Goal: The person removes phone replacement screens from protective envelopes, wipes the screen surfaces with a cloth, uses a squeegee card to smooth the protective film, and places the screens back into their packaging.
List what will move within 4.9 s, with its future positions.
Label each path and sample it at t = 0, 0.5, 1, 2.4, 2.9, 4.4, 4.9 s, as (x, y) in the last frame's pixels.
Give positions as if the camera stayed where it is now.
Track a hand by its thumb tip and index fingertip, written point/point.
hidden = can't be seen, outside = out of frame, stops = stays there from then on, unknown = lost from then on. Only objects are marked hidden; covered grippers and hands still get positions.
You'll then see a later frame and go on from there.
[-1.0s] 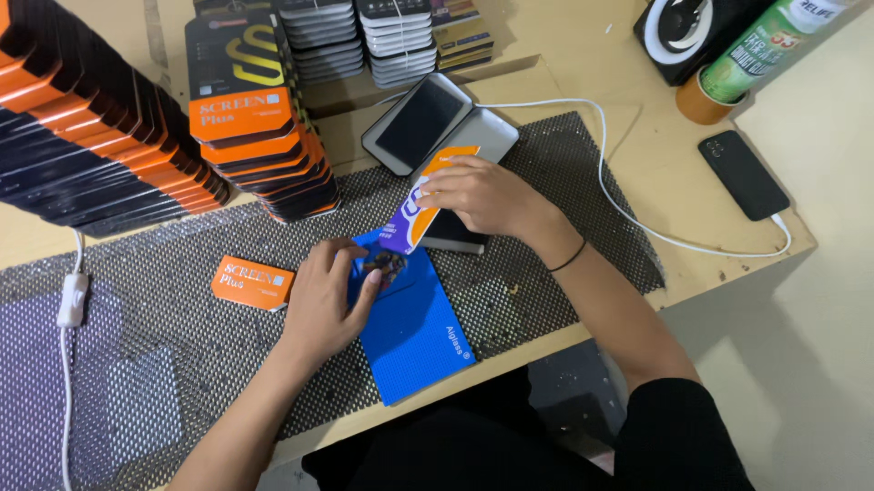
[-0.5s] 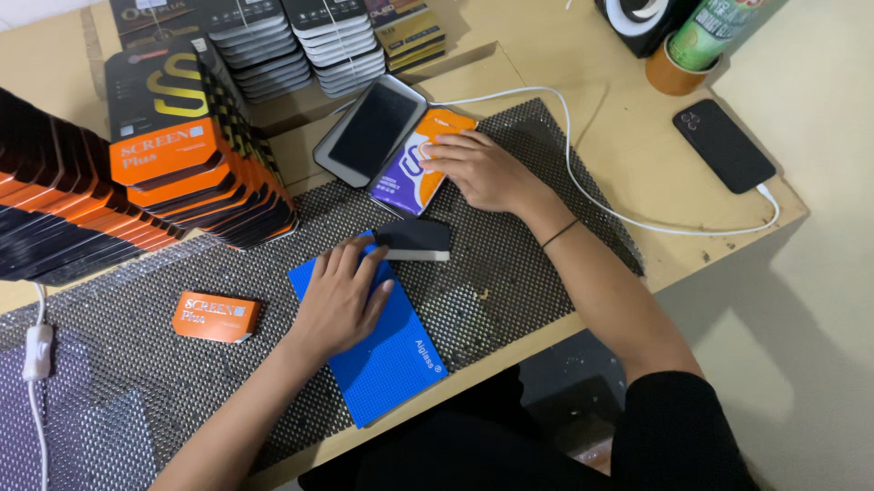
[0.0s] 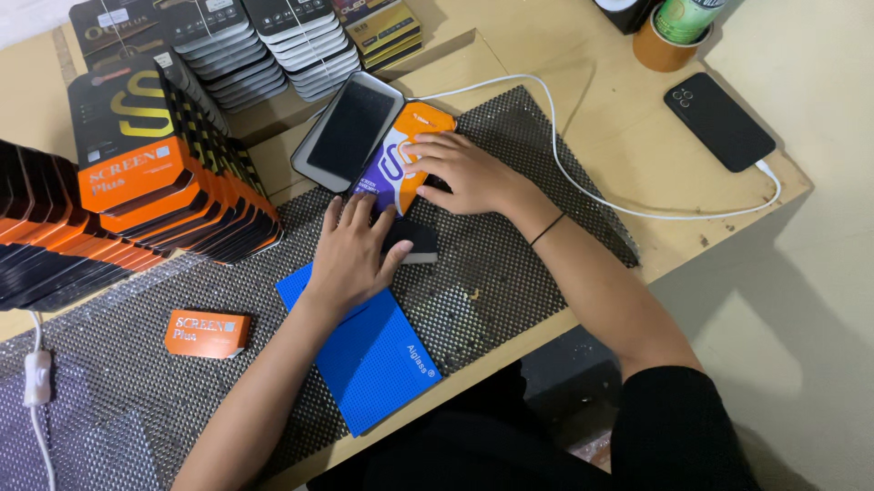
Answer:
orange and purple insert card: (404, 158) (399, 165) (386, 201) hidden hidden hidden hidden
black hinged screen tin with yellow logo: (371, 139) (372, 143) (361, 172) (340, 296) (314, 280) (365, 209) (340, 248)
orange Screen Plus cardboard sleeve: (206, 333) (206, 333) (206, 333) (206, 333) (206, 333) (305, 320) (283, 316)
left hand: (412, 245)/(392, 209) (344, 205)/(327, 182) (315, 241)/(278, 211) (314, 321)/(305, 299) (284, 312)/(274, 291) (323, 352)/(261, 293) (313, 339)/(227, 287)
right hand: (417, 188)/(408, 168) (440, 139)/(446, 111) (434, 168)/(427, 128) (323, 289)/(330, 289) (336, 322)/(365, 326) (398, 190)/(404, 155) (378, 223)/(380, 176)

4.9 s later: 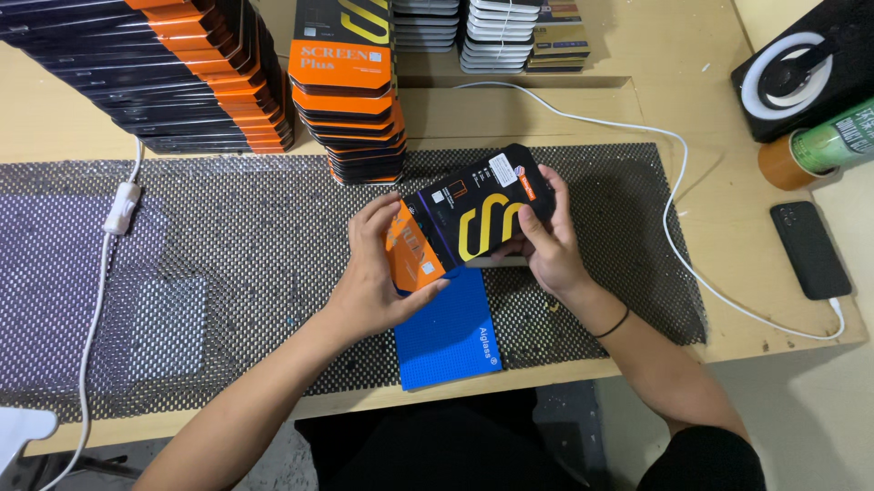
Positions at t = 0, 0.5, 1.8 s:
black hinged screen tin with yellow logo: (475, 213) (468, 226) (468, 250)
orange Screen Plus cardboard sleeve: (411, 251) (415, 267) (462, 279)
left hand: (441, 283)/(398, 202) (447, 292)/(415, 214) (449, 275)/(446, 253)
right hand: (531, 206)/(545, 166) (518, 224)/(532, 174) (488, 259)/(479, 249)

